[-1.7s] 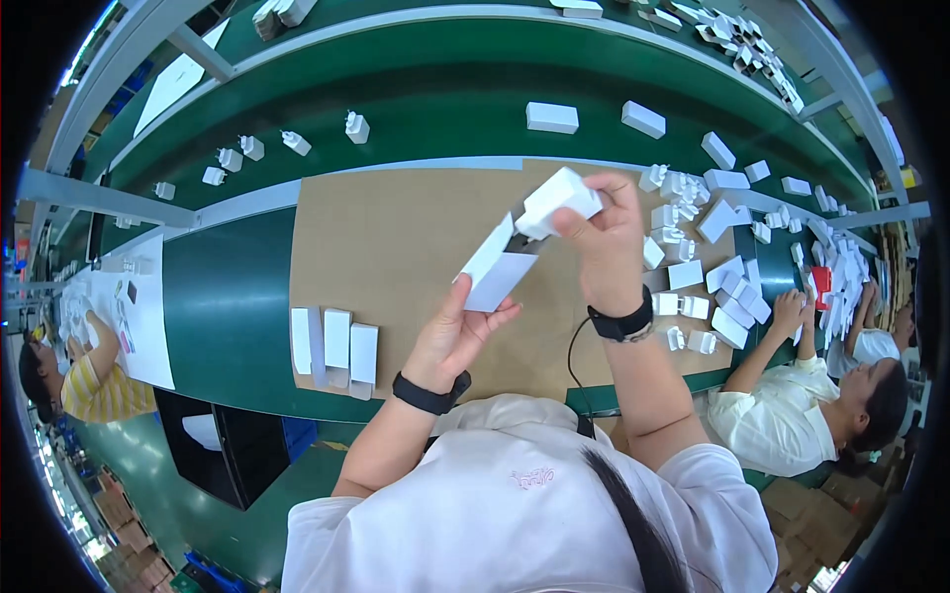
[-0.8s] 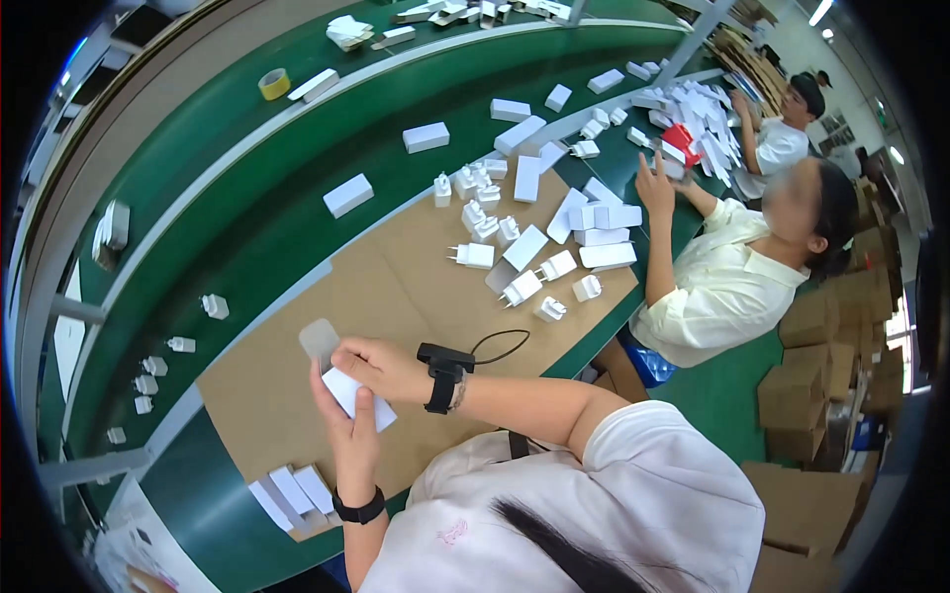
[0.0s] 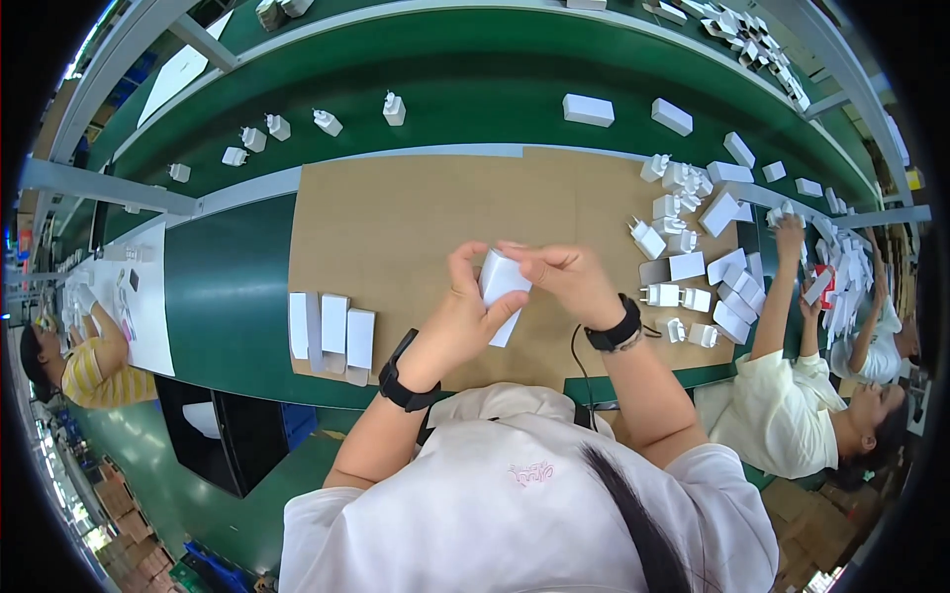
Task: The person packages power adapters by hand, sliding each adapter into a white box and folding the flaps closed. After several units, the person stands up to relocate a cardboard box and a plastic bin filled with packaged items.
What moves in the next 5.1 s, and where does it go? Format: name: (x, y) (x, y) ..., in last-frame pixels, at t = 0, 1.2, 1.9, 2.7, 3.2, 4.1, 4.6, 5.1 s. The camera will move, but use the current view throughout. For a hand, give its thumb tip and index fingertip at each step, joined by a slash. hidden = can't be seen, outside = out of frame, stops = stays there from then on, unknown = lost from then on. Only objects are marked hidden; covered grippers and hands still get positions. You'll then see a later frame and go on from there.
white packaging box: (502, 294) (592, 89) stops
white packaging box: (359, 339) (366, 267) (417, 269) (447, 293) (434, 311) (466, 164) (506, 86) (506, 86)
white packaging box: (334, 325) (334, 325) (334, 325) (334, 325) (334, 325) (329, 321) (326, 319) (370, 255)
white power adapter: (393, 108) (389, 120) (426, 218) hidden hidden hidden hidden hidden
white power adapter: (327, 122) (327, 122) (327, 122) (327, 122) (327, 122) (327, 122) (348, 92) (217, 146)
left hand: (522, 295)/(481, 247) (334, 272)/(346, 257) (376, 279)/(411, 269) (424, 292)/(426, 257) (444, 310)/(403, 265) (338, 308)/(300, 285) (332, 321)/(311, 288) (325, 267)/(362, 257)
right hand: (522, 264)/(505, 249) (398, 120)/(397, 113) (449, 236)/(454, 193) (446, 273)/(459, 229) (446, 276)/(431, 255) (480, 146)/(478, 138) (389, 115)/(385, 108) (393, 133)/(402, 103)

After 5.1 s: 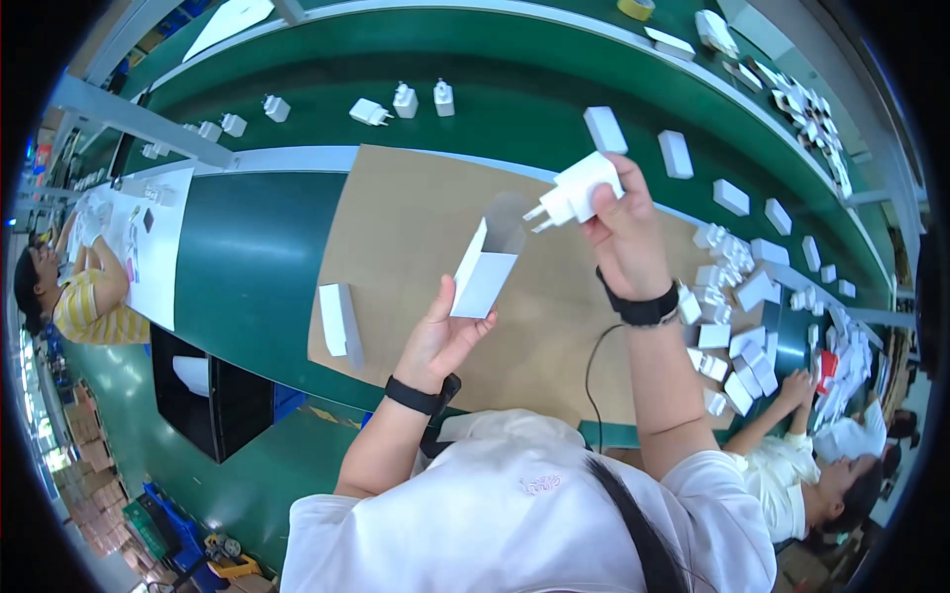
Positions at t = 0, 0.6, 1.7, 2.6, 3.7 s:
white packaging box: (484, 271) (553, 333) (557, 387) (564, 229) (585, 151)
white packaging box: (337, 320) (337, 320) (337, 320) (337, 320) (437, 285)
white power adapter: (580, 190) (636, 396) hidden hidden hidden
white power adapter: (444, 98) (444, 98) (444, 98) (444, 98) (518, 231)
left hand: (443, 274)/(478, 272) (514, 341)/(542, 334) (568, 396)/(544, 337) (422, 311)/(391, 279) (415, 271)/(443, 276)
right hand: (591, 188)/(589, 154) (610, 316)/(613, 274) (585, 354)/(574, 333) (589, 218)/(587, 205) (545, 253)/(553, 192)

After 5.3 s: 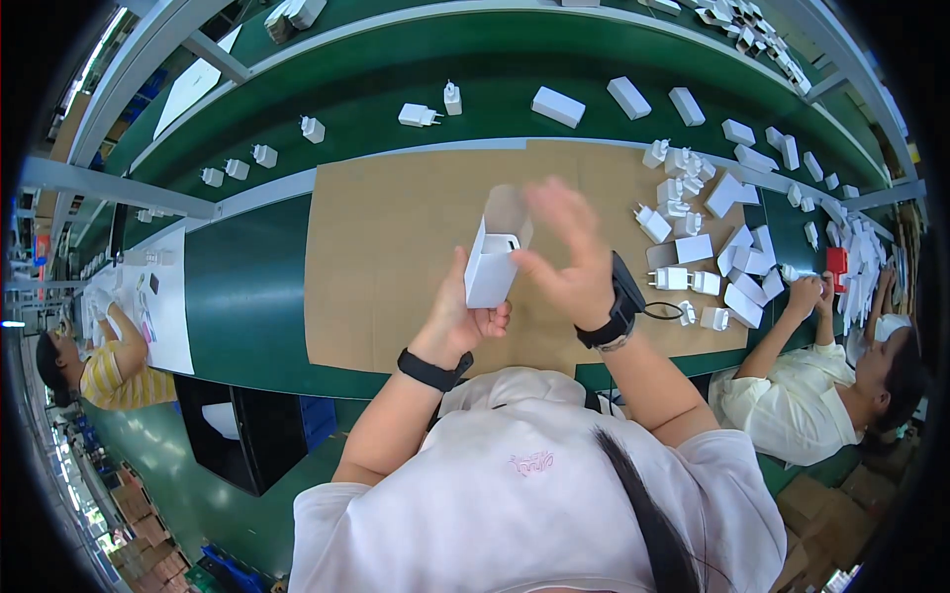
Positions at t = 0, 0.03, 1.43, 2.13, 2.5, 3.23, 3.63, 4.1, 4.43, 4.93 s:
white packaging box: (490, 271) (491, 271) (511, 294) (539, 110) (540, 93) stops
white packaging box: (693, 248) (693, 248) (693, 248) (693, 248) (693, 248) (693, 248) (635, 245) (566, 243) (521, 243) (448, 265)
white packaging box: (742, 307) (742, 307) (742, 307) (742, 307) (742, 307) (742, 307) (739, 298) (808, 289) (578, 326) (578, 326)
white packaging box: (748, 289) (748, 289) (748, 289) (748, 289) (748, 289) (748, 289) (742, 280) (798, 284) (627, 272) (598, 285)
left hand: (454, 250)/(502, 272) (458, 248)/(505, 271) (518, 290)/(481, 246) (394, 301)/(372, 283) (396, 289)/(364, 255) (469, 238)/(472, 235) (708, 263)/(712, 251) (741, 268)/(758, 240) (581, 235)/(555, 201) (515, 236)/(493, 204)
right hand: (505, 268)/(506, 204) (511, 266)/(526, 194) (533, 256)/(513, 238) (553, 84)/(567, 74) (486, 235)/(479, 195) (740, 323)/(751, 294) (730, 316)/(736, 268) (772, 322)/(794, 274) (620, 307)/(645, 272) (774, 311)/(783, 301)

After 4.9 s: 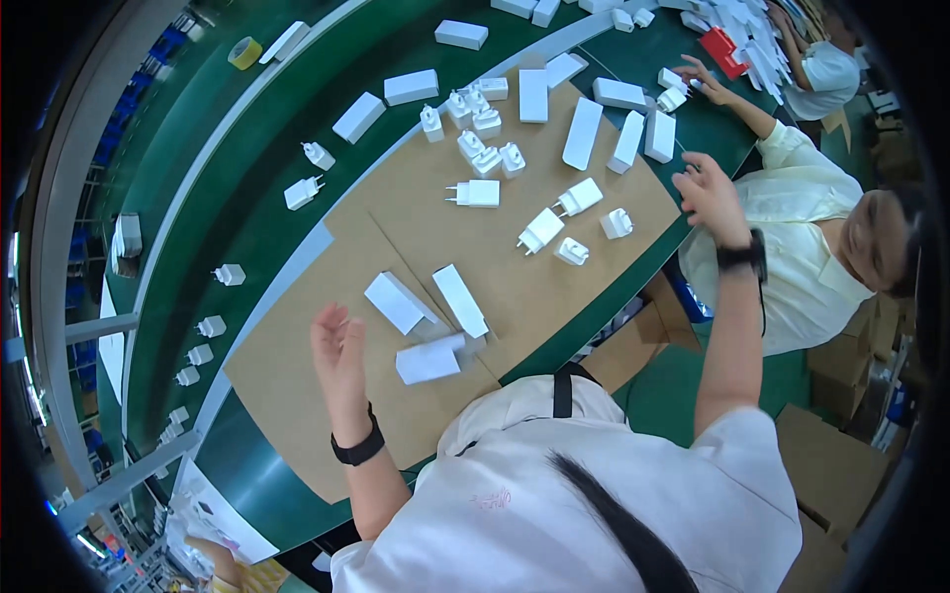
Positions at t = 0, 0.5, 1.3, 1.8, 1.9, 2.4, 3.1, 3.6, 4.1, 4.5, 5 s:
white packaging box: (582, 133) (601, 118) (374, 354) (369, 351) (368, 350) (362, 346) hidden hidden hidden hidden hidden
white packaging box: (626, 141) (642, 144) (428, 359) stops
white packaging box: (659, 135) (671, 129) (424, 269) stops
white packaging box: (620, 95) (620, 95) (620, 95) (624, 97) (610, 86) (571, 67) (392, 343) (391, 263) (399, 311) stops
white packaging box: (533, 95) (533, 95) (533, 95) (533, 95) (533, 95) (536, 90) (346, 371) (329, 352) stops
white packaging box: (563, 70) (563, 70) (563, 70) (563, 70) (563, 70) (563, 70) (361, 352) (363, 371) hidden hidden hidden
left hand: (362, 321)/(338, 302) (609, 149)/(594, 117) (385, 369)/(346, 352) (461, 250)/(424, 195) (530, 148)/(500, 101) (551, 118)/(529, 83) (376, 381)/(319, 371) (343, 443)/(301, 437) (381, 474)/(349, 457) (400, 524)/(396, 513) (397, 506)/(382, 506)
right hand: (678, 178)/(688, 155) (632, 140)/(655, 136) (525, 311)/(514, 231) (637, 114)/(630, 80) (624, 97)/(623, 72) (570, 68)/(564, 60) (423, 381)/(390, 324) (369, 273)/(373, 211) (445, 466)/(438, 427) (677, 492)/(690, 470) (605, 579)/(608, 566)

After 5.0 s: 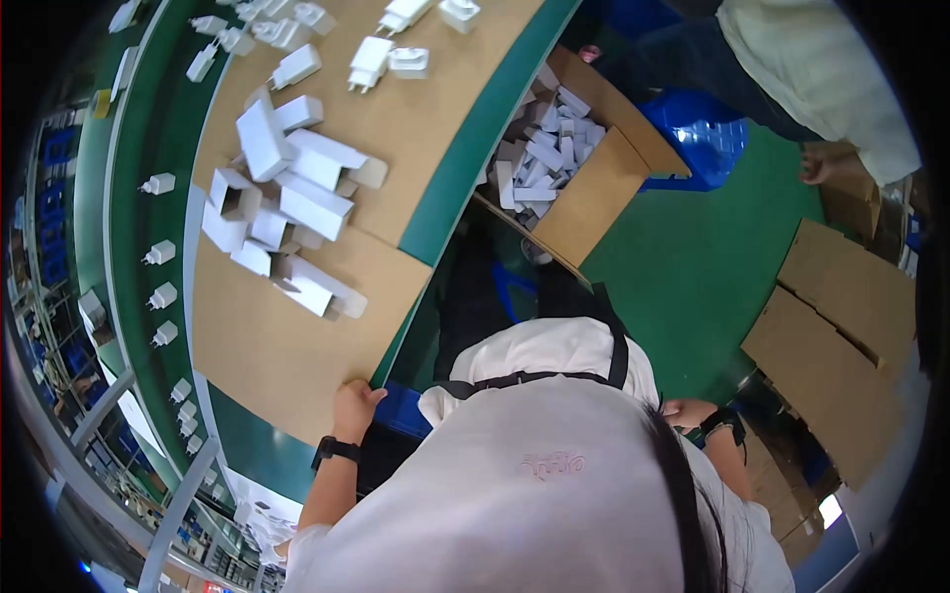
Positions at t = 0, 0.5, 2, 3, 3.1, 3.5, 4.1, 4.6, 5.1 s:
blue plastic stool: (695, 138) (695, 138) (695, 138) (695, 138) (695, 138) (650, 59) (642, 35) (627, 19) (627, 19)
open cardboard carton: (564, 160) (564, 160) (564, 160) (564, 160) (564, 160) (564, 160) (569, 112) (560, 81) (560, 81)
left hand: (384, 393)/(369, 399) (433, 371)/(424, 375) unknown
right hand: (658, 421)/(658, 405) (697, 397)/(692, 376) (797, 179)/(795, 179) (735, 50)/(720, 39) (714, 55)/(704, 43) (674, 42)/(659, 22) (642, 14)/outside outside unknown

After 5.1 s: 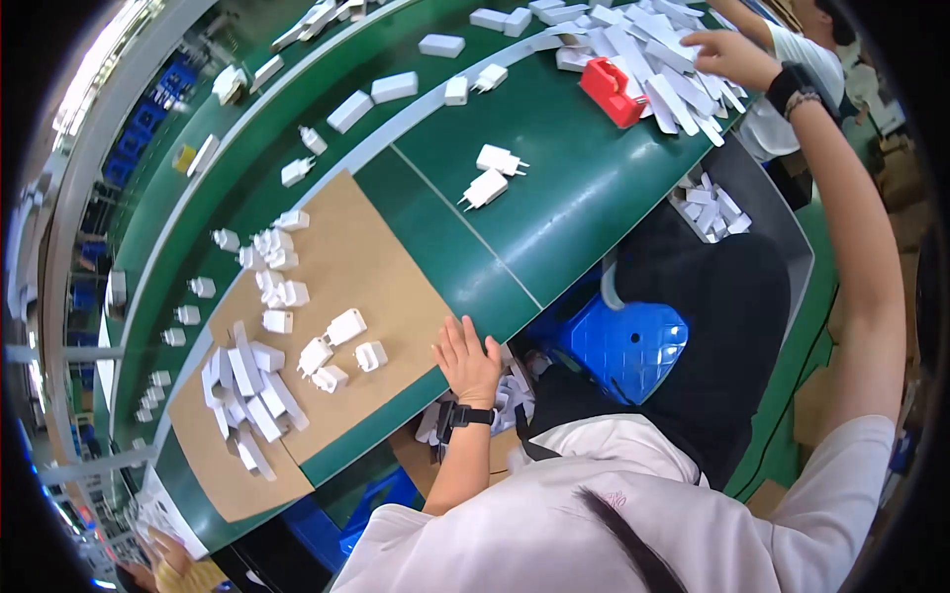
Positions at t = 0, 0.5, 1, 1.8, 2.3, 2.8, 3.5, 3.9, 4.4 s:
white power adapter: (313, 139) (313, 139) (313, 139) (313, 139) (313, 139) (313, 139) (344, 110) (370, 84) (392, 119)
white packaging box: (243, 368) (243, 368) (243, 368) (243, 368) (243, 368) (241, 377) (383, 228) (388, 179) (406, 174)
left hand: (487, 338)/(465, 317) (506, 357)/(497, 349) (634, 268)/(633, 263) (582, 283)/(580, 280) (451, 358)/(448, 366) (251, 386)/(219, 388) (394, 214)/(369, 232) (417, 182)/(377, 189) (430, 180)/(388, 182)
right hand: (701, 62)/(686, 44) (649, 179)/(625, 139) (622, 229)/(603, 203) (612, 233)/(584, 212) (652, 220)/(616, 216) (587, 17)/outside (336, 109)/(322, 81) (377, 87)/(345, 72) (419, 116)/(388, 105)

